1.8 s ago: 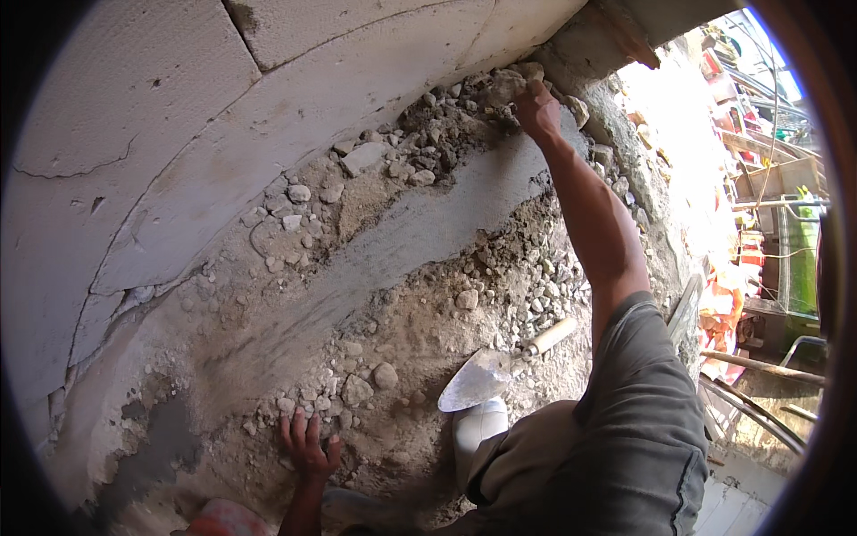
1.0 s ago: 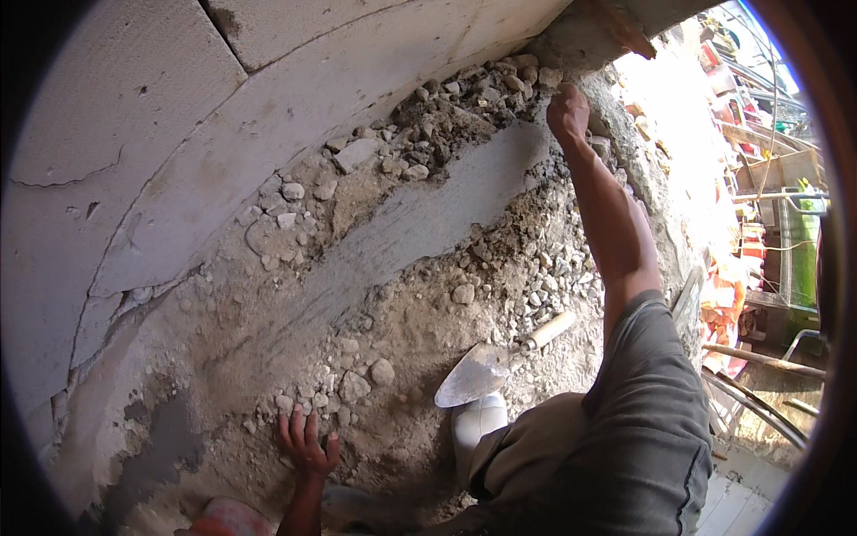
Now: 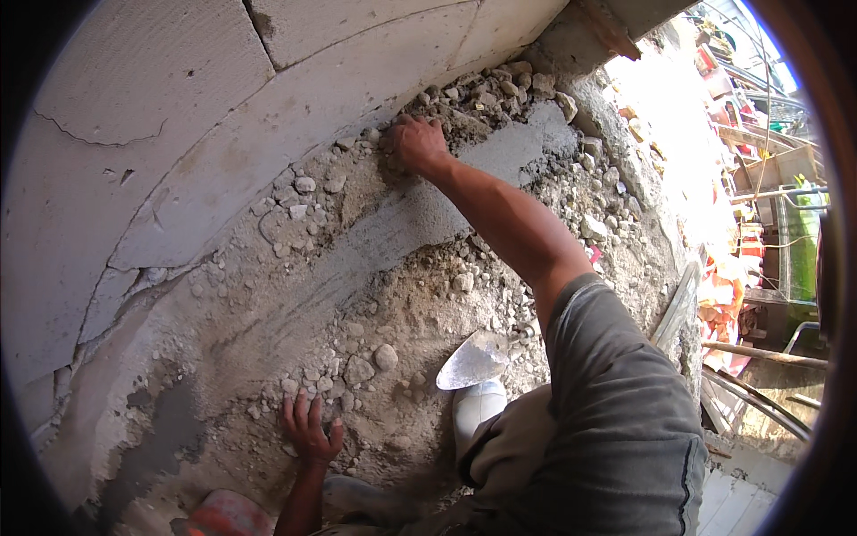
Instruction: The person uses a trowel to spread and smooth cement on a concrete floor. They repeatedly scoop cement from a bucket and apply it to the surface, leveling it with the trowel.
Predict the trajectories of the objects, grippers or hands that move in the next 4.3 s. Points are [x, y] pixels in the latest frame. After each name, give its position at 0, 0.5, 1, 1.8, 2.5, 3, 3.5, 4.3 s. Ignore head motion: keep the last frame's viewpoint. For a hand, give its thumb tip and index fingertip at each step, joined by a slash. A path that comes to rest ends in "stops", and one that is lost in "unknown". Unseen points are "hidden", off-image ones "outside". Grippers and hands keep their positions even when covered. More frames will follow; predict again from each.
steel trowel with wooden handle: [481, 359] [481, 359] [475, 340] [140, 344] [152, 315] [143, 319] [161, 312] [152, 335]
orange cement bucket with wire handle: [228, 516] [228, 516] [228, 516] [228, 516] outside outside outside outside
left hand: [337, 420]/[315, 398] [340, 416]/[320, 392] [335, 415]/[318, 391] [314, 516]/[300, 511] outside outside outside outside
right hand: [395, 149]/[396, 131] [475, 233]/[487, 225] [519, 316]/[509, 308] [209, 330]/[182, 319] [183, 306]/[166, 286] [180, 308]/[175, 295] [199, 306]/[201, 294] [182, 320]/[181, 309]

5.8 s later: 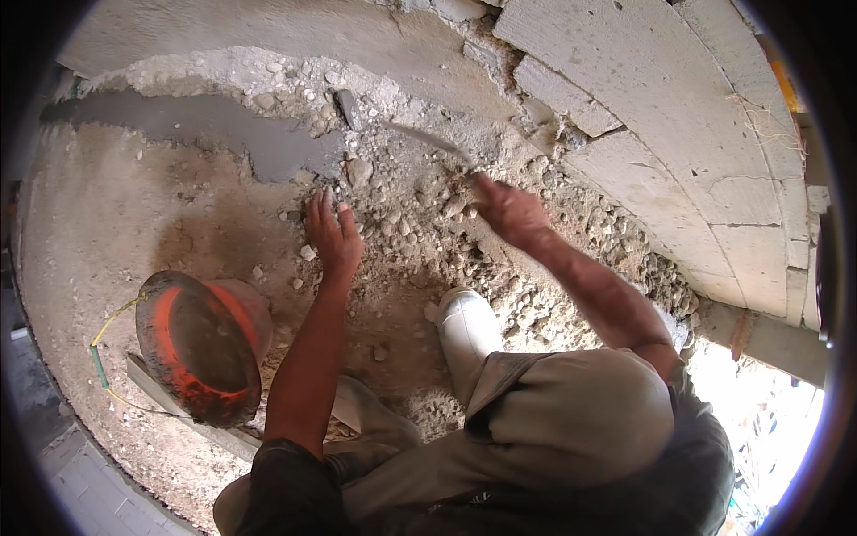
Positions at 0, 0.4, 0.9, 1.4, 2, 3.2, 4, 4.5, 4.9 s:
steel trowel with wooden handle: [439, 145] [412, 182] [497, 180] [482, 190] [398, 214] [456, 135] [494, 152] [499, 153] [488, 153]
left hand: [345, 205]/[327, 188] [299, 209]/[293, 198] [310, 210]/[299, 195] [322, 211]/[309, 193] [321, 213]/[308, 199] [327, 214]/[312, 195] [410, 223]/[400, 197] [476, 227]/[475, 196] [430, 164]/[416, 138]
right hand: [480, 205]/[480, 190] [453, 220]/[451, 203] [503, 250]/[507, 228] [492, 278]/[492, 250] [446, 273]/[439, 237] [517, 173]/[496, 176] [527, 206]/[517, 200] [541, 201]/[544, 181] [537, 194]/[530, 185]

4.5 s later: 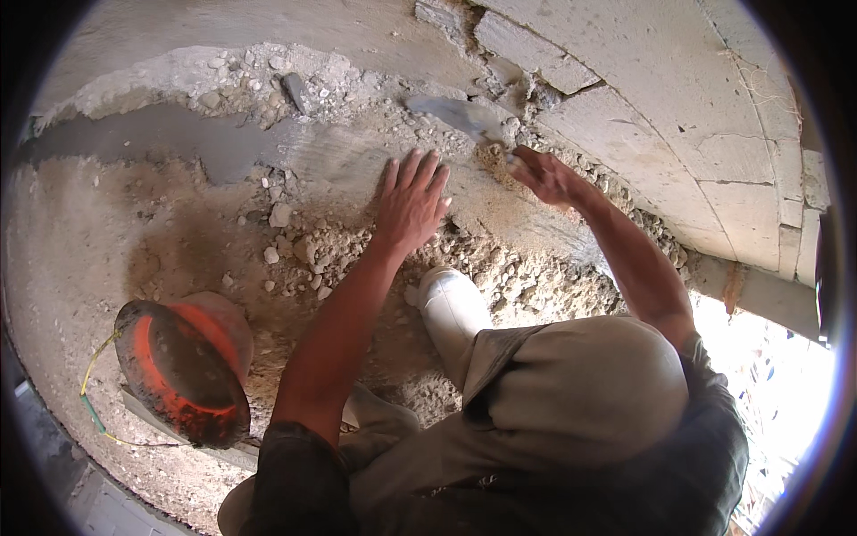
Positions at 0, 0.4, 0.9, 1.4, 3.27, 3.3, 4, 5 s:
steel trowel with wooden handle: [466, 119] [453, 121] [422, 97] [549, 165] [305, 53] [309, 49] [310, 57] [307, 72]
left hand: [448, 200]/[444, 167] [392, 139]/[374, 113] [391, 173]/[367, 139] [373, 183]/[349, 152] [323, 264]/[293, 247] [323, 264]/[293, 247] [320, 257]/[290, 240] [323, 255]/[292, 239]
right hand: [516, 165]/[517, 144] [511, 159]/[502, 149] [485, 110]/[471, 116] [589, 186]/[583, 193] [371, 86]/[367, 74] [376, 82]/[372, 69] [354, 91]/[355, 71] [373, 88]/[356, 78]

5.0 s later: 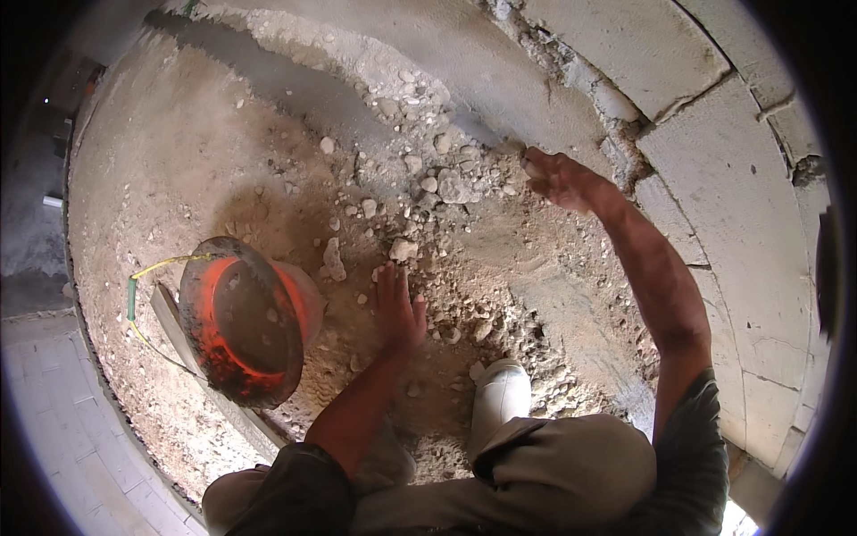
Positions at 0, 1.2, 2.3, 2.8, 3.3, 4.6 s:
steel trowel with wooden handle: [483, 134] [459, 152] [444, 148] [447, 175] [473, 174] [494, 160]
right hand: [531, 180]/[520, 162] [510, 206]/[515, 194] [467, 166]/[470, 156] [518, 201]/[498, 188] [521, 217]/[513, 196] [546, 196]/[549, 187]

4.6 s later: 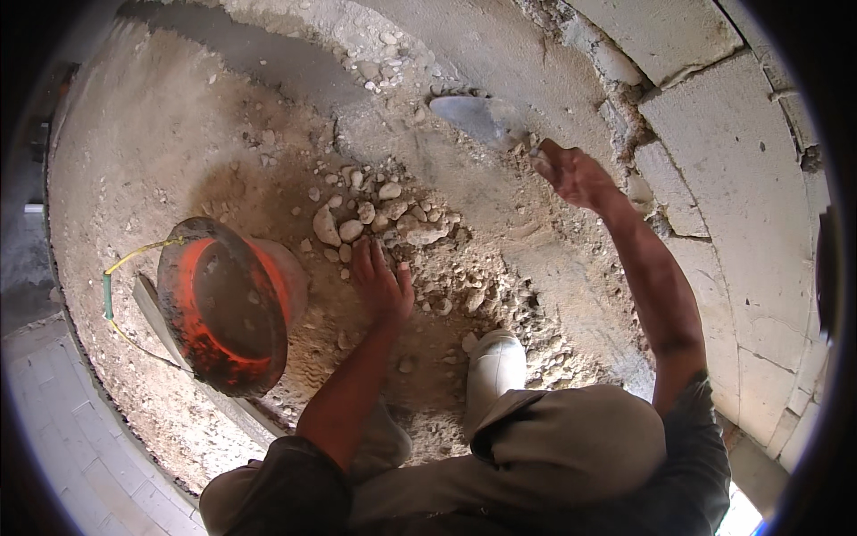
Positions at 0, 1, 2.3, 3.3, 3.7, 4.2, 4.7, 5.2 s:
steel trowel with wooden handle: [482, 123] [509, 79] [498, 110] [438, 75] [479, 71] [469, 113] [496, 213] [394, 99]
right hand: [539, 160]/[541, 151] [545, 147]/[554, 139] [530, 171]/[535, 142] [487, 132]/[500, 125] [513, 140]/[523, 132] [512, 172]/[522, 162] [547, 252]/[551, 233] [440, 142]/[439, 118]

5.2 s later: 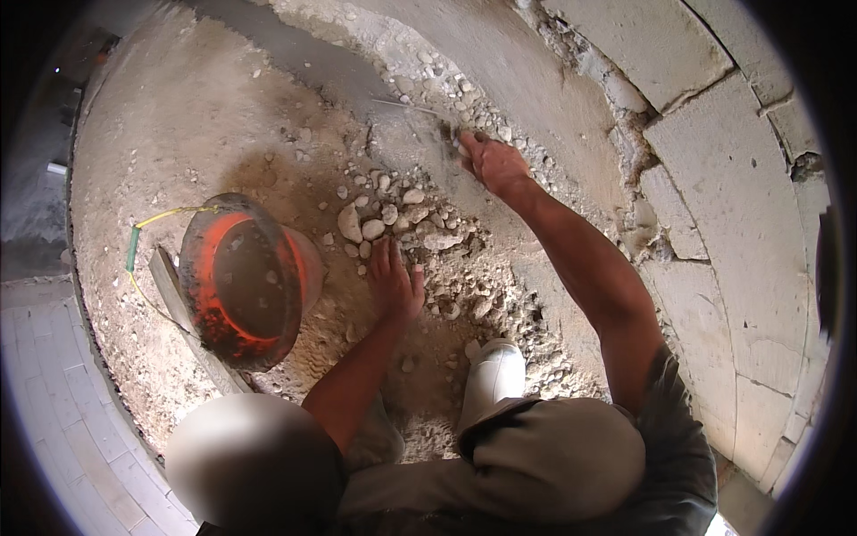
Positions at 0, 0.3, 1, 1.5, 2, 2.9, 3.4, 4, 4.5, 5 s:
steel trowel with wooden handle: [426, 114] [467, 203] [448, 234] [445, 265] [497, 276] [422, 204] [432, 306] [459, 351] [495, 358] [462, 376]
handful of pale rubble stones: [392, 217] [392, 217] [376, 226] [381, 258] [389, 271] [382, 283] [404, 322] [401, 341] [400, 354] [422, 353]
left hand: [416, 267]/[392, 240] [418, 266]/[391, 241] [359, 246]/[333, 229] [359, 236]/[343, 214] [378, 225]/[355, 201] [366, 290]/[336, 268] [377, 303]/[371, 281] [388, 337]/[374, 310] [386, 345]/[371, 320] [422, 353]/[403, 337]
right hand: [464, 158]/[464, 136] [517, 243]/[512, 216] [478, 303]/[485, 287] [492, 321]/[494, 302] [527, 354]/[535, 340] [442, 241]/[447, 225] [480, 356]/[473, 337] [463, 418]/[471, 401] [476, 418]/[482, 410] [442, 436]/[447, 431]

